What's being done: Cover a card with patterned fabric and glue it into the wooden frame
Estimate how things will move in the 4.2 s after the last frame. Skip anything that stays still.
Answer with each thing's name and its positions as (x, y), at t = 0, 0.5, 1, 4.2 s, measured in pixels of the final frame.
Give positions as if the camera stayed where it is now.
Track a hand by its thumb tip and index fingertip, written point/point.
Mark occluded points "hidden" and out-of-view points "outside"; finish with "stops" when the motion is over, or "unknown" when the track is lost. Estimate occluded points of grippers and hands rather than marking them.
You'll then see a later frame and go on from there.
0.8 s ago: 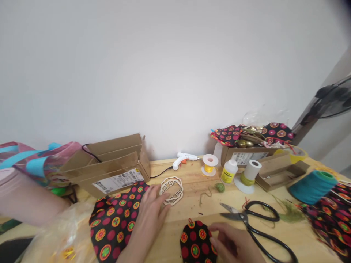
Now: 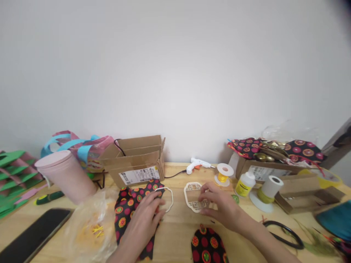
large black floral fabric piece: (131, 214) (131, 214) (131, 214) (168, 245)
thin octagonal wooden outline frame: (162, 200) (184, 190) stops
wooden lattice frame: (196, 197) (219, 204) (215, 205) (215, 214)
left hand: (164, 208)/(167, 206) (207, 257)/(196, 218) (198, 258)/(205, 224) outside/(177, 232)
right hand: (203, 211)/(199, 203) (222, 222)/(218, 213) (217, 220)/(216, 213) outside/(185, 245)

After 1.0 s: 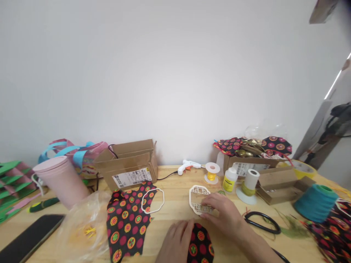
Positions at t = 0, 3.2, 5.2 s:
white card with patterned fabric on one side: (197, 245) hidden (202, 253)
large black floral fabric piece: (129, 221) (156, 238) hidden
wooden lattice frame: (201, 200) (193, 202) (191, 192)
left hand: (185, 251)/(193, 220) (149, 251)/(161, 221) unknown
right hand: (202, 213)/(201, 207) outside/(167, 230) (189, 205)/(190, 180)

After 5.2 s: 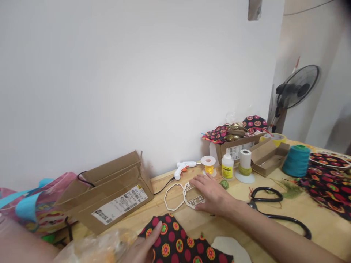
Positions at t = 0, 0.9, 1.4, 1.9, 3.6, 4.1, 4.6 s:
white card with patterned fabric on one side: (231, 254) (231, 254) (229, 249) (227, 246) hidden hidden hidden
large black floral fabric piece: hidden (167, 258) outside outside (226, 262) outside (212, 247)
right hand: (197, 210)/(190, 182) (189, 209)/(183, 195) unknown

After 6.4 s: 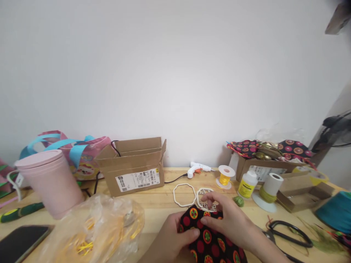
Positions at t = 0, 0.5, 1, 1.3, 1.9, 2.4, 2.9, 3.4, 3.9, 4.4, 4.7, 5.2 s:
white card with patterned fabric on one side: hidden hidden hidden hidden hidden hidden (187, 204) (183, 216) hidden hidden hidden hidden
large black floral fabric piece: (210, 238) (207, 236) (203, 233) (200, 230) (201, 228) (201, 229) (194, 242) (206, 246) (206, 245) (211, 233) (204, 209) (191, 222)
left hand: (204, 231)/(207, 216) (194, 212)/(202, 211) (197, 221)/(198, 207) (193, 213)/(198, 202) (190, 209)/(199, 202) (186, 204)/(189, 197) (176, 195)/(191, 197) (187, 209)/(200, 212) (204, 242)/(208, 222) (187, 210)/(188, 201) (183, 198)/(206, 220) (185, 216)/(196, 206)
right hand: (205, 217)/(202, 202) (203, 211)/(208, 224) (203, 203)/(207, 214) (203, 199)/(209, 214) (204, 200)/(210, 215) (210, 197)/(215, 199) (211, 248)/(206, 253) (197, 207)/(193, 207) (191, 202)/(189, 199) (210, 214)/(218, 222) (215, 224)/(217, 235) (218, 221)/(217, 228)

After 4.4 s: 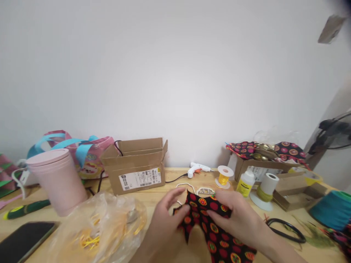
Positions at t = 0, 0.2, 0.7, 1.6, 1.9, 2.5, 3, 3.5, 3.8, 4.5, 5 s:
large black floral fabric piece: (211, 228) (204, 206) (193, 218) (203, 215) (201, 217) (194, 226) (193, 222) (194, 220) (195, 220) (188, 225) (191, 227)
left hand: (189, 206)/(189, 198) (185, 195)/(206, 215) (187, 212)/(197, 203) (190, 220)/(199, 206) (191, 206)/(204, 205) (176, 197)/(187, 197) (180, 196)/(194, 197) (186, 199)/(198, 199) (184, 199)/(197, 201) (174, 220)/(163, 205) (197, 241)/(199, 211)
right hand: (210, 210)/(217, 218) (214, 220)/(217, 230) (218, 217)/(217, 224) (210, 222)/(205, 203) (210, 216)/(205, 196) (216, 211)/(211, 200) (195, 242)/(195, 199) (191, 235)/(193, 195) (196, 227)/(198, 190) (216, 239)/(210, 201) (215, 222)/(215, 193)

